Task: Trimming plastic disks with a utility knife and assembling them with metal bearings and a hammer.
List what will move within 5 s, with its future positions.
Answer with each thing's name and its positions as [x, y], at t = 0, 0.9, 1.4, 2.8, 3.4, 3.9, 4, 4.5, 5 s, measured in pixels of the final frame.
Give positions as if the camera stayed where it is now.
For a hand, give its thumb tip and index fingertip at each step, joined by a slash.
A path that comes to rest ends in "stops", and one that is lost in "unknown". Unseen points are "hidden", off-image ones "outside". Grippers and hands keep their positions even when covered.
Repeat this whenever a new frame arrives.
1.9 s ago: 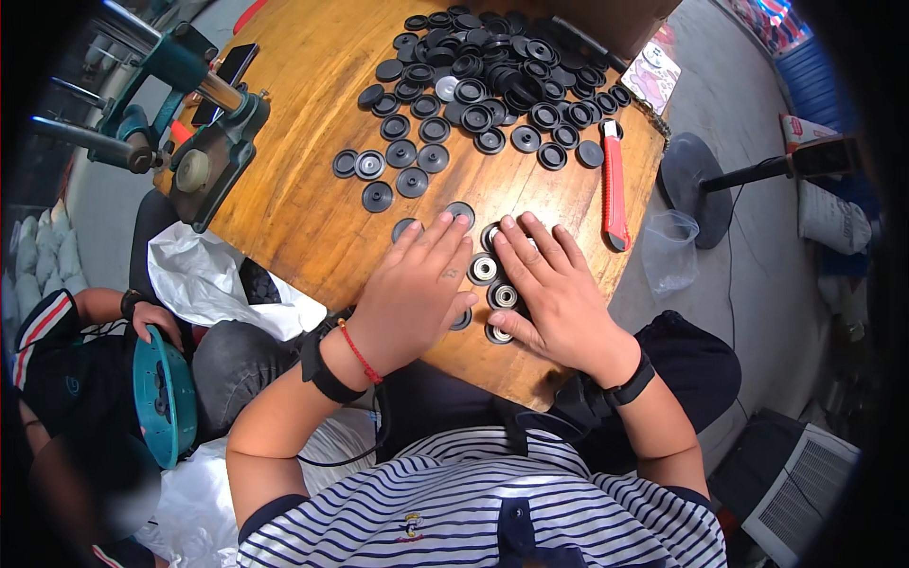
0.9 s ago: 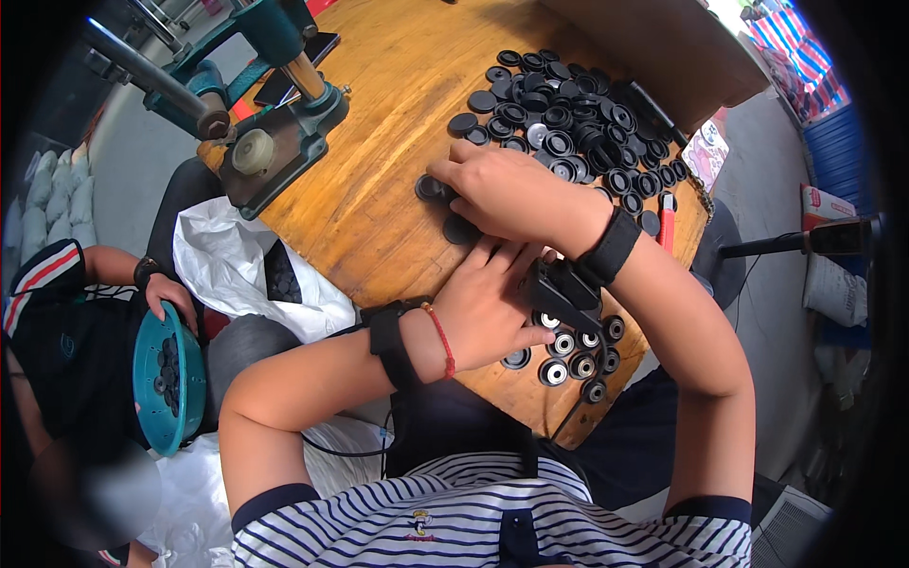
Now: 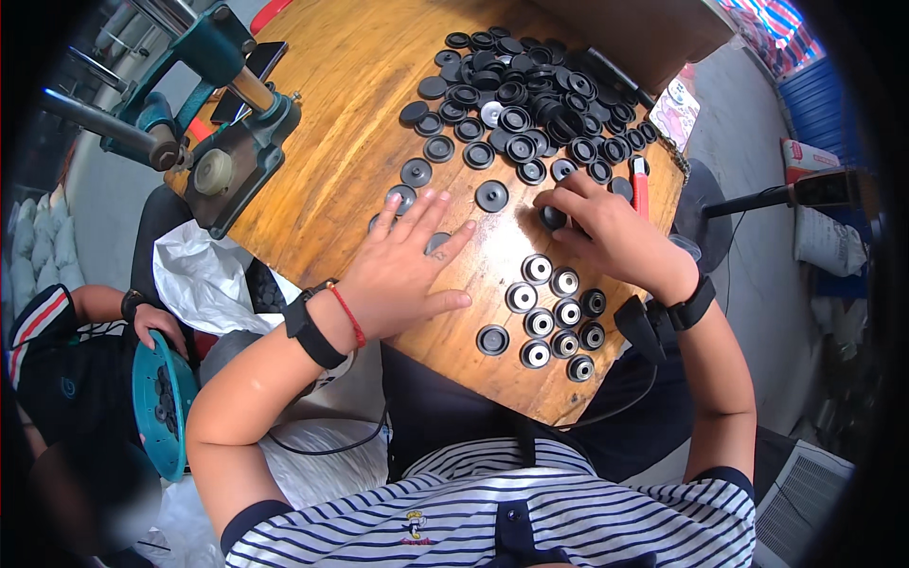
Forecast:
black rimmed plastic disk: [551, 216] [583, 262] hidden [591, 265] stops
black plastic disk with peg: [439, 246] hidden hidden [381, 227] stops
left hand: [467, 300]/[470, 223] [454, 283]/[430, 205] [474, 176]/[440, 123] [474, 255]/[481, 228] [516, 360]/[505, 315] [533, 371]/[523, 343] [532, 382]/[524, 358] [529, 394]/[526, 384] [520, 347]/[524, 331]
right hand: [566, 237]/[540, 204] [592, 280]/[583, 245] [592, 274]/[579, 241] [622, 268]/[630, 227] [599, 312]/[593, 306] [566, 314]/[559, 313] [555, 307]/[548, 306] [536, 311]/[530, 312] [559, 308]/[553, 306]

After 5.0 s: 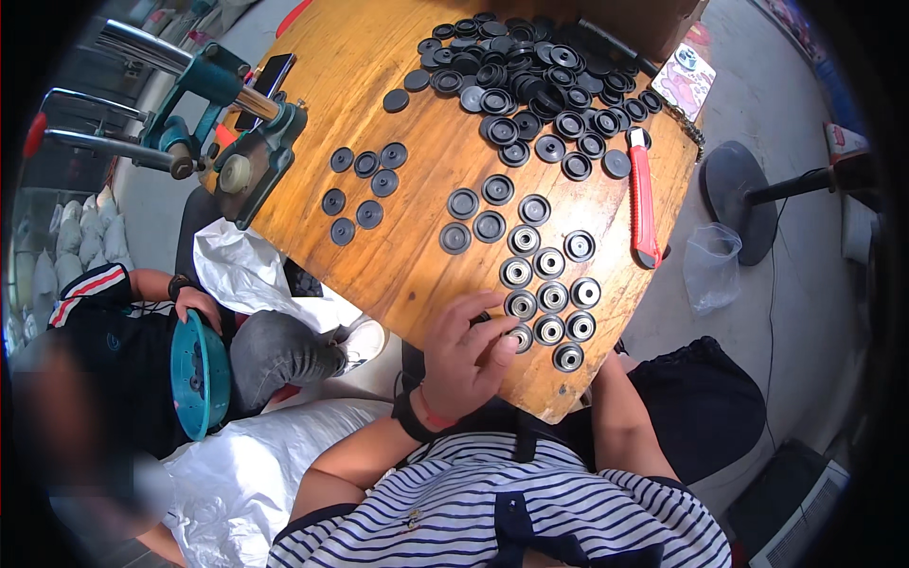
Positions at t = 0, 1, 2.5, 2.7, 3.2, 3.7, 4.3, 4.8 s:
black plastic disk with peg: [384, 182] [416, 214] [385, 183] stops
handful of metal bearings: hidden [680, 348] [457, 306] [472, 310] [479, 314] [474, 329] [394, 322] [392, 313]
metal bearing: hidden hidden [631, 264] [600, 246] [597, 249] [583, 245] stops
metal bearing: hidden hidden [465, 298] [478, 305] [485, 309] [489, 312] [464, 277] [470, 279]
left hand: [497, 332]/[501, 315] [407, 228]/[401, 216] [437, 295]/[473, 272] [449, 306]/[486, 281] [457, 315]/[494, 287] [447, 313]/[498, 291] [383, 313]/[408, 275] [363, 298]/[406, 265]
right hand: [587, 298]/[582, 295] [678, 341]/[674, 328] [619, 281]/[628, 253] [597, 264]/[604, 235] [595, 264]/[601, 238] [533, 316]/[536, 266] [475, 294]/[463, 263] [484, 298]/[472, 266]

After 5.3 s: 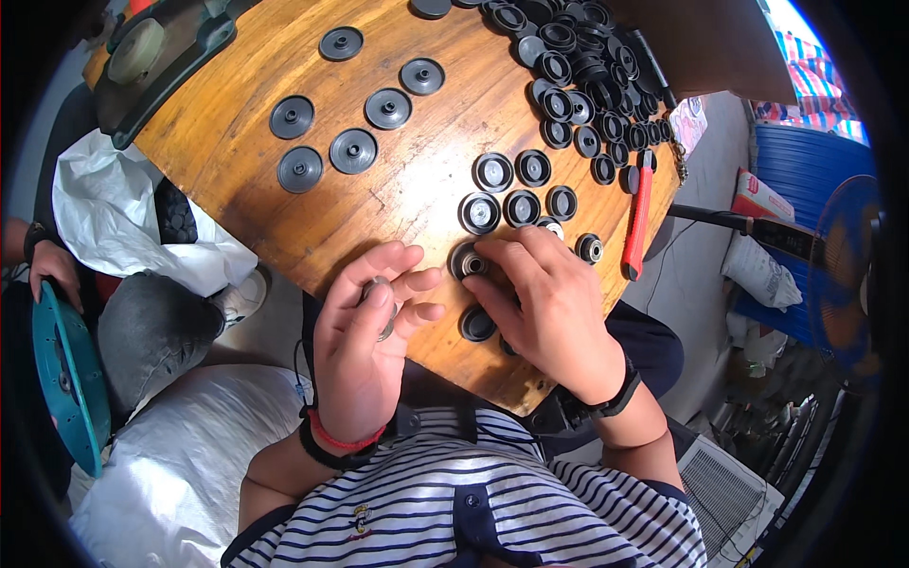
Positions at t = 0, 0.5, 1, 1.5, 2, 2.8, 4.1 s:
red utility knife: [639, 216] [652, 198] [592, 440] [562, 463] [569, 473] [569, 473] [558, 456]
black rimmed plastic disk: [466, 263] [499, 354] [532, 444] [546, 472] [545, 481] [537, 478] [524, 460]
handful of metal bearings: [379, 305] [461, 372] hidden hidden hidden [510, 478] [496, 458]
metal bearing: [474, 264] [506, 365] [529, 446] [541, 474] [542, 483] [534, 481] [522, 464]
left hand: [374, 290]/[394, 243] [506, 363]/[505, 338] [536, 445]/[530, 443] [548, 478]/[540, 475] [555, 492]/[541, 485] [542, 497]/[529, 490] [531, 483]/[518, 471]
right hand: [480, 287]/[489, 251] [638, 206]/[656, 189] [596, 461]/[573, 415] [540, 487]/[553, 447] [553, 501]/[556, 453] [553, 503]/[552, 453] [537, 484]/[539, 434]

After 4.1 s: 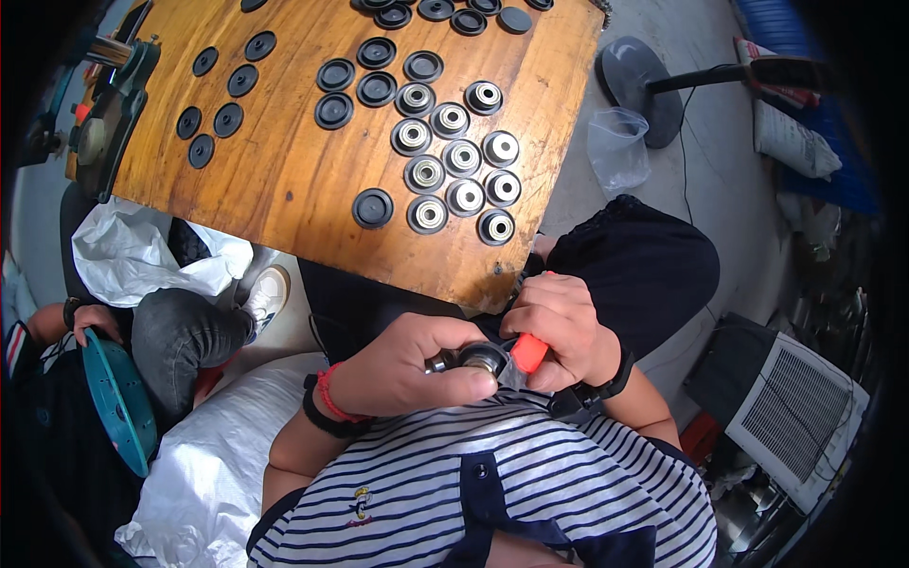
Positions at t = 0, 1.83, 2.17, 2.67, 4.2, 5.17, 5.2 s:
red utility knife: [528, 351] [541, 94] stops
black rimmed plastic disk: [481, 361] [351, 176] stops
handful of metal bearings: [442, 361] [308, 245] [290, 238] [320, 267] [332, 209] hidden hidden
metal bearing: [480, 366] [351, 175] stops
metal bearing: hidden [410, 187] [381, 210] hidden hidden [391, 193] [391, 193]
left hand: [491, 390]/[485, 379] [277, 241]/[328, 191] [284, 242]/[298, 199] [353, 245]/[364, 253] [241, 209]/[374, 161] [410, 223]/[372, 155] [409, 224]/[371, 157]
right hand: [511, 394]/[509, 329] [412, 226]/[392, 184] [400, 228]/[372, 195] [406, 229]/[378, 196] [369, 238]/[347, 194] [484, 30]/outside [554, 34]/[561, 7]

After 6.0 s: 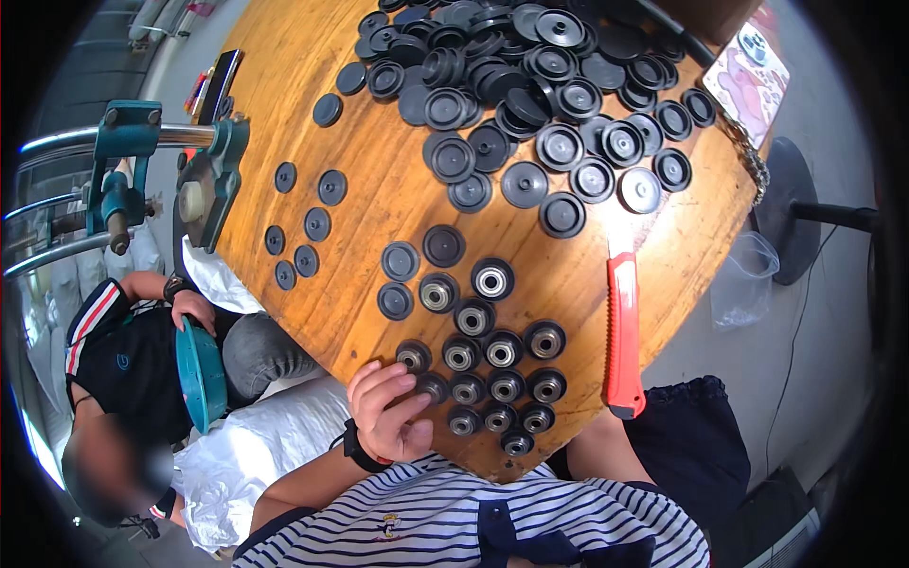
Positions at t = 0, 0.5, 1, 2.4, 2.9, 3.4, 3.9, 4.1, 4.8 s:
left hand: [431, 421]/[424, 398] [441, 416]/[436, 395] [429, 404]/[431, 392] [367, 343]/[391, 300] [380, 345]/[390, 282] [402, 329]/[414, 276] [458, 389]/[479, 321] [458, 414]/[480, 347] [326, 316]/[338, 273]
right hand: [517, 368]/[515, 365] [567, 345]/[561, 339] [639, 289]/[636, 279] [469, 272]/[475, 241] [484, 255]/[478, 222] [525, 234]/[516, 203] [450, 424]/[419, 392] [462, 431]/[433, 403] [431, 272]/[415, 234]

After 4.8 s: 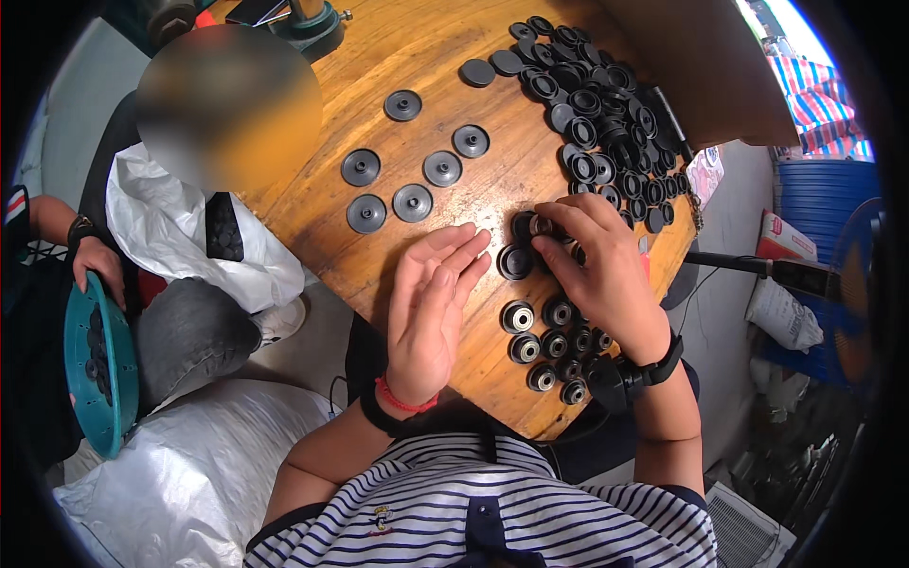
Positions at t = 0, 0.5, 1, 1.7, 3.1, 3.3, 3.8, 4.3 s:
red utility knife: [643, 261] [643, 261] [643, 261] [643, 261] [643, 261] [635, 291] [615, 290] [603, 239]
left hand: [437, 273]/[456, 228] [423, 279]/[455, 232] [388, 287]/[473, 221] [399, 280]/[453, 227] [498, 333]/[500, 268] [519, 356]/[507, 275] [503, 359]/[490, 268] [499, 352]/[489, 255]
right hand: [546, 245]/[546, 211] [536, 247]/[532, 215] [474, 323]/[469, 282] [524, 289]/[538, 255] [551, 296]/[557, 265] [645, 298]/[649, 287] [613, 340]/[636, 317] [640, 285]/[646, 279]

